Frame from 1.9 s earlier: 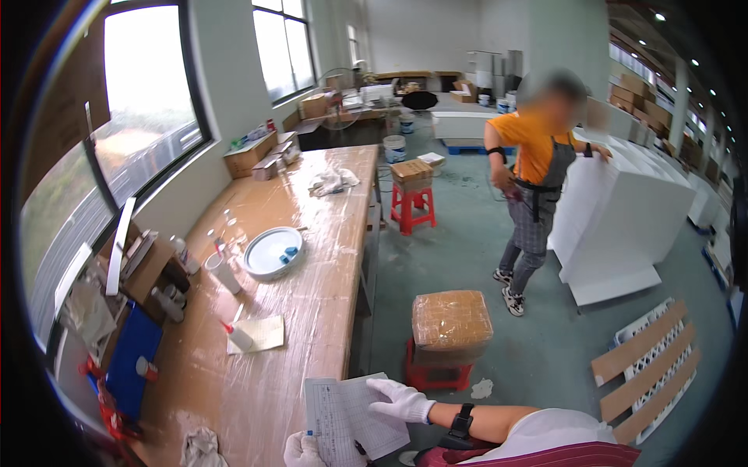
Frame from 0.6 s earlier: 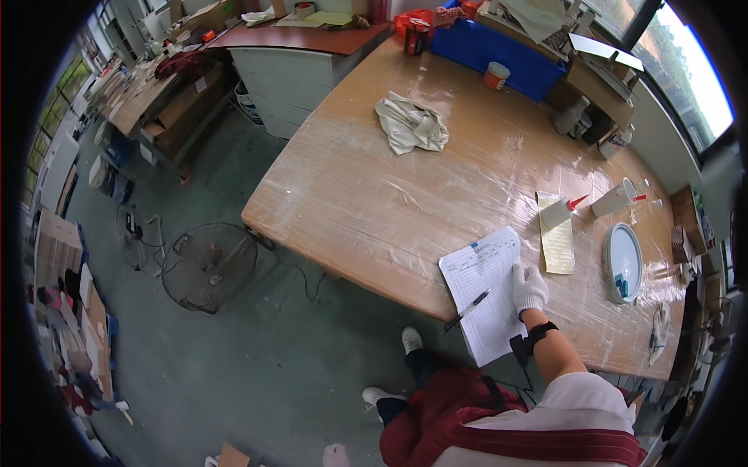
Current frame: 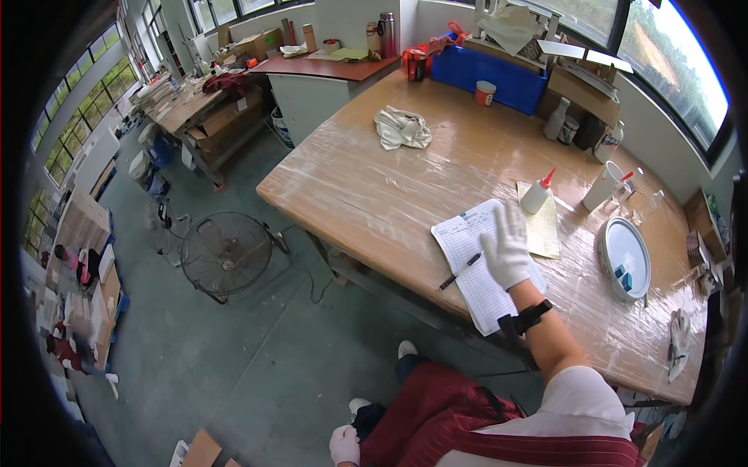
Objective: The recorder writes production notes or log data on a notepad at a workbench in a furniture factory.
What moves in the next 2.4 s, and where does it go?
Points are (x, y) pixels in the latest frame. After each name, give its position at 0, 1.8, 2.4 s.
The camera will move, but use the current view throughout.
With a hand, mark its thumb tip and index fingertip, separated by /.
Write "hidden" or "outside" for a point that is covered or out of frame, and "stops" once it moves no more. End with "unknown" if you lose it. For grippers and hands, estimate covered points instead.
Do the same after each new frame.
left hand: (347, 429)/(353, 430) outside outside
right hand: (483, 237)/(499, 209) (489, 339)/(476, 324) (486, 324)/(486, 278)

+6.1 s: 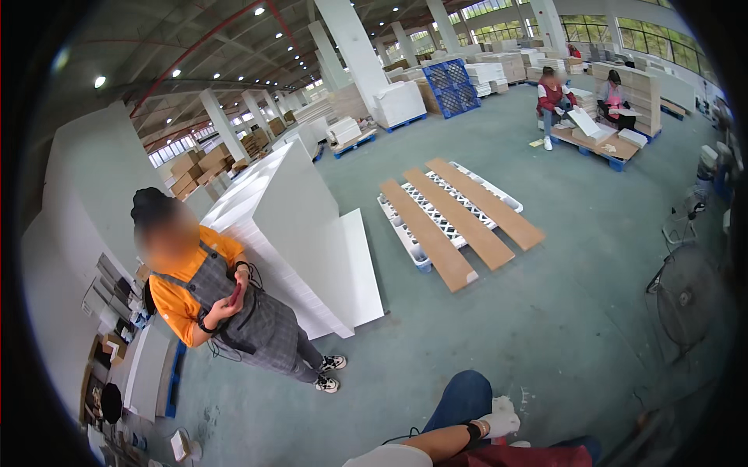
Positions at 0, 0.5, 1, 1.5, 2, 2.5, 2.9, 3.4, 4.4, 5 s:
left hand: (507, 430)/(510, 430) (509, 430)/(510, 430) (507, 428)/(502, 431) (498, 444)/(497, 440) (501, 448)/(500, 443) (501, 445)/(502, 441) (502, 442)/(504, 438) (498, 426)/(502, 423) (503, 426)/(503, 424) (499, 422)/(497, 424)

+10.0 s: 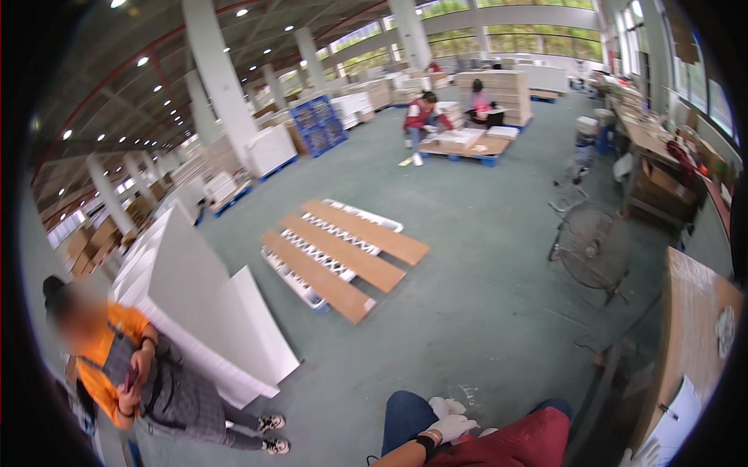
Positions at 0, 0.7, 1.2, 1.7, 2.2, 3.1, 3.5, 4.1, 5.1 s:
white work glove: hidden hidden hidden hidden (479, 414) (467, 425) (503, 417) stops
left hand: (467, 430)/(474, 428) (468, 424)/(460, 437) (468, 421)/(458, 437) (467, 414)/(465, 421) (501, 398)/(518, 396) (488, 404)/(507, 408) (457, 444)/(465, 443) outside (377, 462)/(388, 466)

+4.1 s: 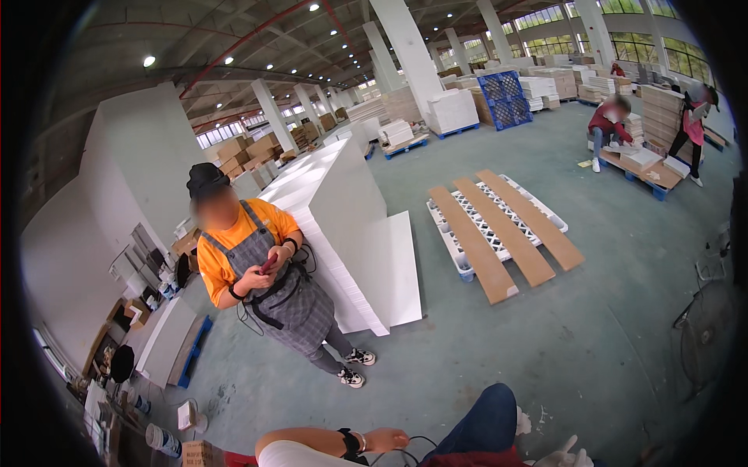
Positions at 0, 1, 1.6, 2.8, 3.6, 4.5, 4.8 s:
white work glove: (561, 456) (557, 460) (551, 459) (558, 463) (561, 449) (561, 441) (562, 441)
left hand: (408, 446)/(407, 446) (441, 436)/(443, 444) (398, 457)/(402, 458) (465, 392)/(467, 380) (484, 427)/(491, 428) (451, 451)/(453, 447) (428, 465)/(431, 461)
right hand: (580, 454)/(575, 459) (571, 459)/(573, 456) (571, 454)/(569, 460) (578, 455)/(570, 463) (573, 452)/(571, 459) (568, 436)/(563, 447) (568, 433)/(563, 444)

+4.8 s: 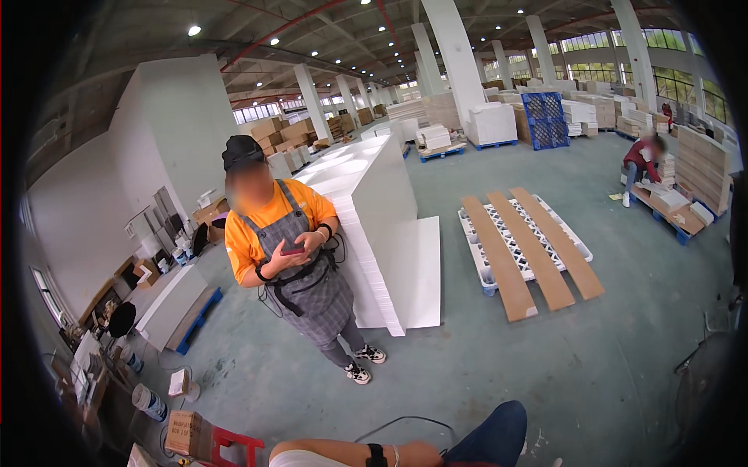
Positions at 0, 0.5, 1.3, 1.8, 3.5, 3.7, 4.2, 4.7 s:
white work glove: (558, 466) (558, 465) (558, 463) hidden (533, 419) (531, 427) (561, 428) (580, 412)
left hand: outside outside outside outside (548, 422)/(557, 416) (554, 433)/(561, 425) (551, 435)/(554, 436) (585, 406)/(592, 414)
right hand: (566, 459)/outside (566, 456)/(558, 466) (565, 456)/outside (566, 457)/outside (569, 441)/(565, 436) (555, 442)/(553, 436) (575, 441)/(568, 435) (549, 442)/(555, 446)

